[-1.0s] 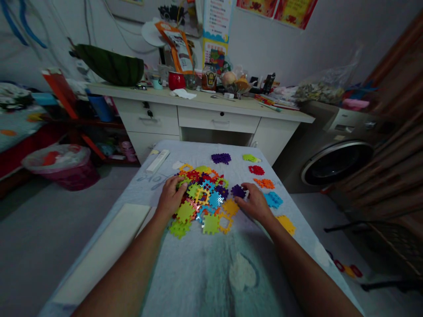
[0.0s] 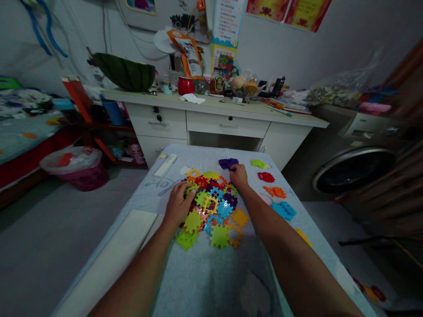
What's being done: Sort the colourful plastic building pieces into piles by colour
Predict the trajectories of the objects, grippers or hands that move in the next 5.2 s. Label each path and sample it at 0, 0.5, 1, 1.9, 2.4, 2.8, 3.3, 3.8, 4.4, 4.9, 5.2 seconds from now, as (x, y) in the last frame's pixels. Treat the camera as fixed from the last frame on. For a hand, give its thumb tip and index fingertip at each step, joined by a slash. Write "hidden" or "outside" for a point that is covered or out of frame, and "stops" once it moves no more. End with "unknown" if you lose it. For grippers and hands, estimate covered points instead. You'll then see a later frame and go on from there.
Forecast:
lime green solid piece: (211, 175) (211, 175) (211, 175) (213, 176) (255, 159) (256, 163) stops
lime green frame piece: (233, 190) (233, 190) (233, 190) (233, 190) (233, 190) (233, 190) (233, 190) (231, 187) (250, 168) (267, 160) (266, 162)
right hand: (233, 173)/(230, 169) (224, 176)/(221, 172) (216, 180)/(211, 177) (217, 183)/(213, 172) (254, 163)/(254, 158) (260, 166)/(258, 163) (249, 168)/(246, 167) (239, 189)/(233, 187) (254, 169)/(255, 168) (266, 164)/(267, 164) unknown

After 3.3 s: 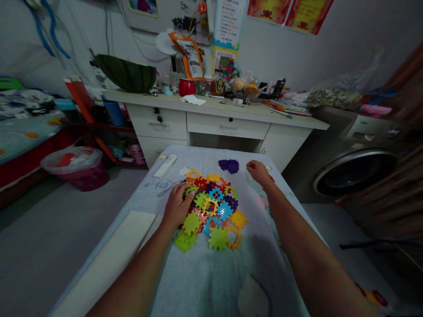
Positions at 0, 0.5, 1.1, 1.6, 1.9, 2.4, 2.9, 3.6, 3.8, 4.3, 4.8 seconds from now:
lime green frame piece: (233, 191) (231, 188) (250, 170) (266, 162) (265, 163) stops
red plastic piece: (224, 186) (224, 186) (224, 186) (224, 186) (224, 186) (224, 186) (225, 188) (235, 189) (236, 190) (260, 174) (261, 176)
right hand: (249, 170)/(245, 169) (238, 191)/(233, 188) (254, 171)/(255, 170) (265, 165)/(267, 166) unknown

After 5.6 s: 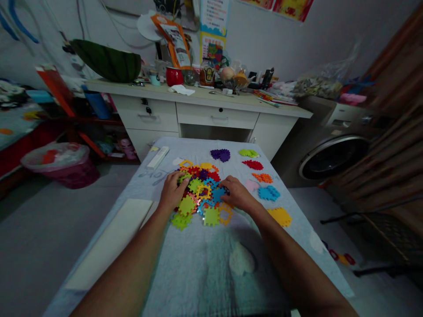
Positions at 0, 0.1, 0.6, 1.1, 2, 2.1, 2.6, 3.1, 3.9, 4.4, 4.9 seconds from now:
blue plastic gear piece: (219, 194) (221, 194) (262, 191) (263, 191) stops
purple plastic gear piece: (224, 190) (224, 190) (224, 190) (224, 190) (230, 179) (231, 173) (219, 154) stops
yellow plastic gear piece: (206, 166) (206, 166) (206, 166) (206, 166) (206, 166) (206, 166) (206, 166) (206, 166) (217, 162) (267, 195) (275, 217)
right hand: (223, 197)/(218, 189) (228, 194)/(224, 190) (266, 187)/(264, 186) (251, 186)/(250, 184) (230, 186)/(230, 177) (229, 179)/(230, 171) (221, 159)/(221, 152) (221, 161)/(215, 156) (217, 169)/(217, 158) (271, 202)/(265, 189) (281, 223)/(272, 208)

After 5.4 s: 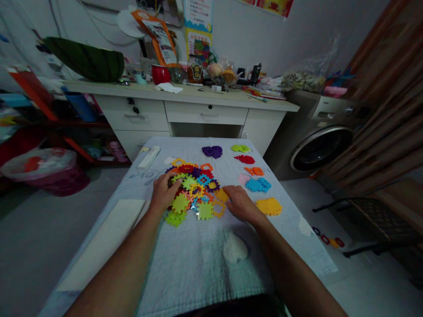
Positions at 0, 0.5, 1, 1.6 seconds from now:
yellow plastic square piece: (223, 195) (232, 198) (235, 199) (268, 206)
right hand: (229, 202)/(222, 190) (235, 194)/(230, 192) (234, 205)/(232, 191) (278, 203)/(276, 194)

